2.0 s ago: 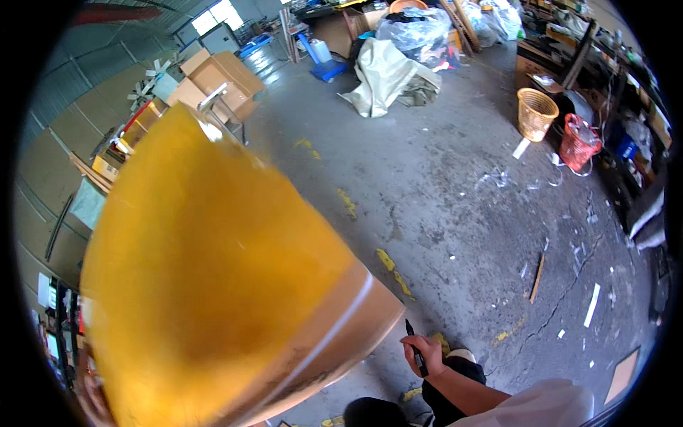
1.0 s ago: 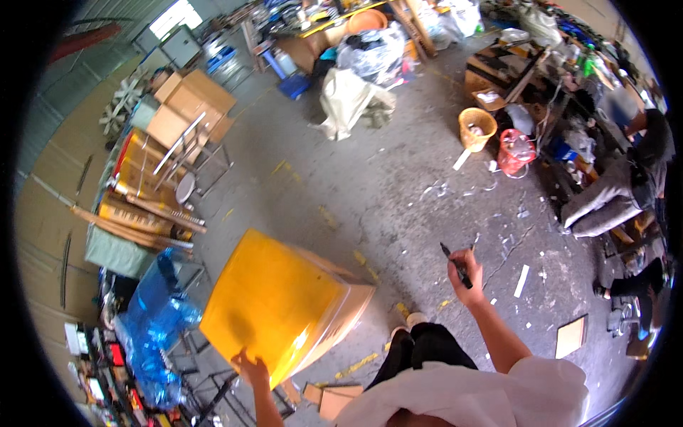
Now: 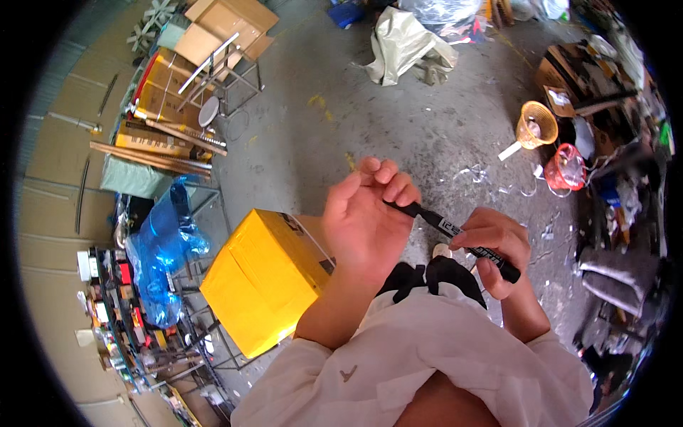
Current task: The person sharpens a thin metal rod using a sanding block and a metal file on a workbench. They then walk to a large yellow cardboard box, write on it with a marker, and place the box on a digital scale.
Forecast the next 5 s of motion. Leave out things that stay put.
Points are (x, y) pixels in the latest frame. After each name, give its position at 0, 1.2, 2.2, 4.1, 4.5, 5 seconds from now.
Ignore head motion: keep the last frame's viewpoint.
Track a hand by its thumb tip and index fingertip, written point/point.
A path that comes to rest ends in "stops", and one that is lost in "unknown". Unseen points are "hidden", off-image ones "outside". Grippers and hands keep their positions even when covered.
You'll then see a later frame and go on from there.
black marker: (470, 243) (257, 69) hidden hidden hidden hidden
black marker cap: (404, 207) (247, 68) hidden hidden hidden hidden
blue digital platform scale: (345, 12) (345, 12) (345, 12) (319, 10) (310, 17) (268, 62)
left hand: (354, 177)/(367, 171) (245, 64)/(248, 63) (239, 48)/(240, 50) outside outside outside
right hand: (474, 260)/(459, 243) (312, 37)/(311, 38) outside outside outside (239, 27)/(246, 30)

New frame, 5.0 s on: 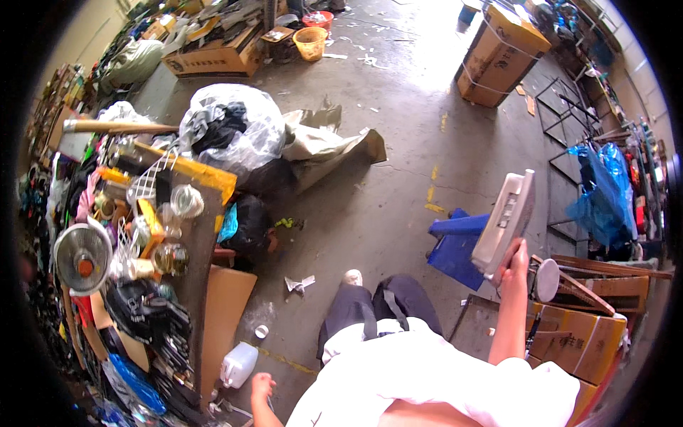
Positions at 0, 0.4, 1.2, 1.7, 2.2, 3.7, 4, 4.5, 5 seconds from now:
blue digital platform scale: (475, 237) (487, 195) (457, 97) (435, 51) (416, 37) (406, 39) stops
left hand: (268, 374)/(270, 375) (250, 229)/(250, 229) (265, 70)/(265, 73) (272, 37)/(271, 40) (285, 5)/(284, 8) outside outside outside outside
right hand: (525, 238)/(511, 238) (545, 186)/(536, 181) (496, 76)/(490, 73) (457, 26)/(451, 24) (428, 9)/(424, 10) (419, 3)/(418, 8) (421, 7)/(421, 11) (409, 37)/(411, 40) (425, 49)/(424, 52)

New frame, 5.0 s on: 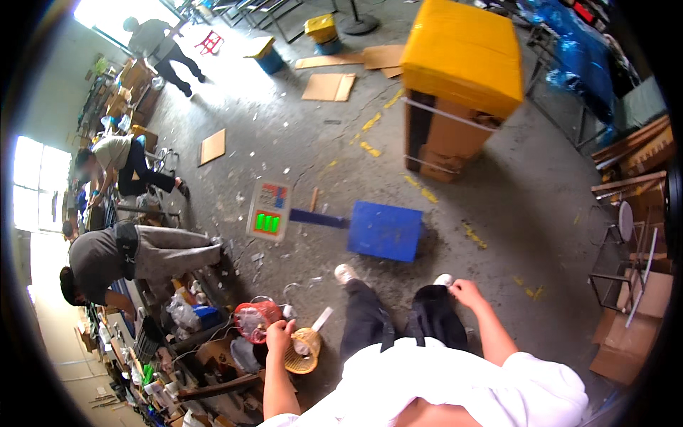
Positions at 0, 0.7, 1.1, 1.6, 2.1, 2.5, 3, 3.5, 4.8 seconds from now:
large yellow cardboard box: (461, 85) (461, 85) (461, 85) (461, 85) (465, 82) (495, 88) (516, 102) (536, 139) (296, 204)
left hand: (296, 324)/(292, 329) (356, 214)/(351, 211) (395, 127)/(389, 128) (394, 98)/(386, 99) (404, 94)/(412, 94) (465, 104)/(463, 100) (532, 149)/(521, 140) (578, 248)/(563, 224) (299, 310)/(276, 312)
right hand: (455, 287)/(457, 288) (560, 220)/(559, 222) (549, 77)/(547, 78) (472, 0)/(464, 3) (440, 7)/(437, 13) (456, 9)/(457, 19) (486, 12)/(485, 20) (493, 15)/(494, 29) (315, 60)/(310, 70)

